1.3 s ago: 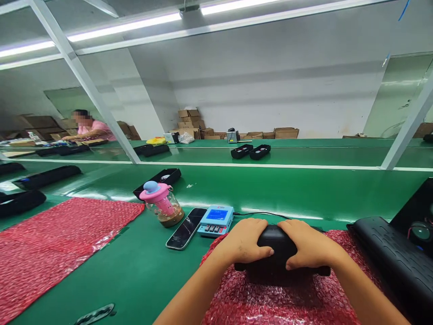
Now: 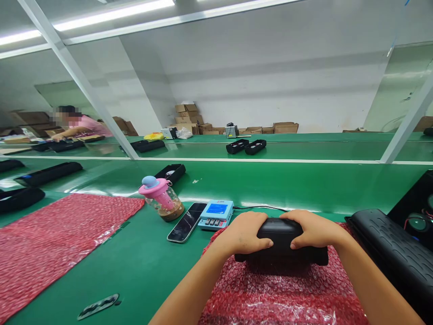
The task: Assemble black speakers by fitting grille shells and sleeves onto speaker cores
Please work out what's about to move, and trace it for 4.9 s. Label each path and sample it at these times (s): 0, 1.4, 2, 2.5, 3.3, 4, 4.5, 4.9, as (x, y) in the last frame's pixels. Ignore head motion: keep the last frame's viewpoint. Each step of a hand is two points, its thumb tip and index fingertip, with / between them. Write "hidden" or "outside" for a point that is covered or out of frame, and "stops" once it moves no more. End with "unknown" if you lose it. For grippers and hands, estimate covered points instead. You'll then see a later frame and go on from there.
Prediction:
left hand: (271, 245)/(267, 228) (271, 244)/(267, 227) (271, 245)/(268, 227) (271, 245)/(268, 227) (271, 244)/(268, 228) (277, 246)/(267, 230) (278, 253)/(266, 232) (279, 260)/(269, 236)
right hand: (294, 247)/(278, 221) (293, 247)/(278, 222) (294, 248)/(278, 223) (294, 248)/(278, 222) (294, 247)/(278, 224) (288, 244)/(278, 220) (280, 252)/(278, 228) (284, 262)/(280, 233)

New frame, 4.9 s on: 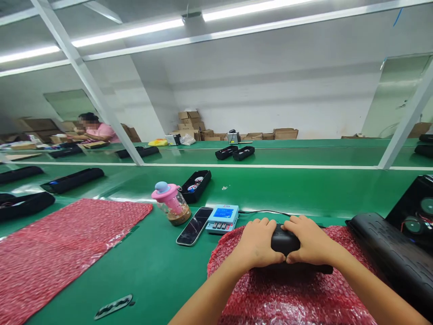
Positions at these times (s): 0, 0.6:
assembled black speaker: (287, 248) (273, 220)
left hand: (285, 260)/(275, 237) (237, 233)/(237, 223)
right hand: (289, 262)/(285, 234) (294, 228)/(280, 207)

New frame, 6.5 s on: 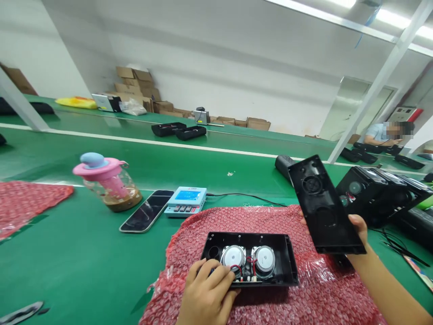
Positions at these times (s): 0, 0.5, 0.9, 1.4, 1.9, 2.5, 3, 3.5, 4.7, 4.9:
black speaker core with two drivers: (249, 261) (251, 262) (252, 260) (252, 262) (252, 263) (250, 268) (243, 286) (244, 296) (262, 276) (256, 267)
black patterned speaker shell: (325, 206) (288, 218) (288, 217) (288, 216) (288, 217) (268, 236) (254, 252) (255, 257) (260, 249) (258, 239)
left hand: (233, 279)/(238, 279) (237, 282)/(236, 279) (241, 281)/(237, 278) (237, 280)/(237, 279) (236, 283)/(238, 279) (219, 284)/(215, 239) (212, 301)/(203, 229) (216, 300)/(209, 231) (238, 285)/(245, 225) (240, 269)/(247, 224)
right hand: (344, 210)/(311, 210) (306, 220)/(269, 228) (308, 217)/(273, 226) (308, 217)/(272, 223) (304, 215)/(274, 221) (284, 274)/(277, 218) (277, 275)/(257, 237) (276, 277)/(255, 243) (274, 272)/(249, 231) (273, 258)/(250, 222)

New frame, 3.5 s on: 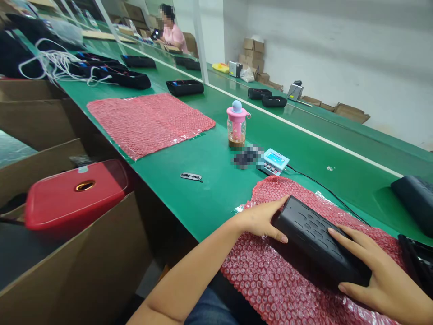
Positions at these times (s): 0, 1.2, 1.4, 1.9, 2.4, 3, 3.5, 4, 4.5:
black speaker core with two drivers: (311, 265) (331, 265) (327, 254) (322, 237) (322, 233) (325, 245) (327, 252) stops
black patterned speaker shell: (323, 243) (335, 242) (336, 232) (332, 219) (330, 213) (332, 226) stops
left hand: (285, 247)/(290, 193) (304, 252)/(325, 210) (311, 242)/(326, 210) (317, 233)/(326, 202) (307, 230)/(324, 199) (317, 255)/(319, 219) (304, 256)/(321, 217) (302, 252)/(329, 227) (299, 251)/(330, 237)
right hand: (340, 278)/(331, 232) (344, 273)/(325, 217) (350, 261)/(330, 210) (339, 250)/(339, 211) (335, 249)/(335, 227) (351, 280)/(335, 234) (352, 276)/(335, 241) (349, 278)/(336, 241) (348, 277)/(339, 241)

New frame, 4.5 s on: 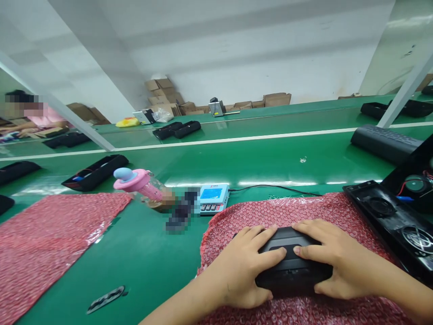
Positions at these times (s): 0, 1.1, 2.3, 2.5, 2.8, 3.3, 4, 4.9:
left hand: (265, 297)/(285, 254) (267, 297)/(287, 255) (264, 303)/(276, 256) stops

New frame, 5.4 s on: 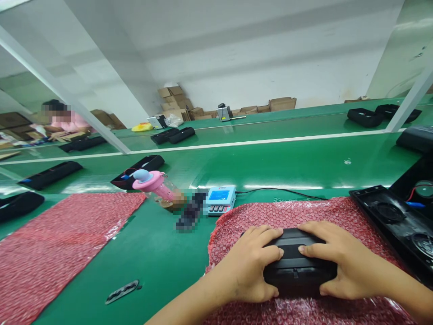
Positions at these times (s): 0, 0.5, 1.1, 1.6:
left hand: (272, 298)/(282, 260) (273, 298)/(286, 259) (273, 302)/(290, 257) (275, 297)/(292, 259)

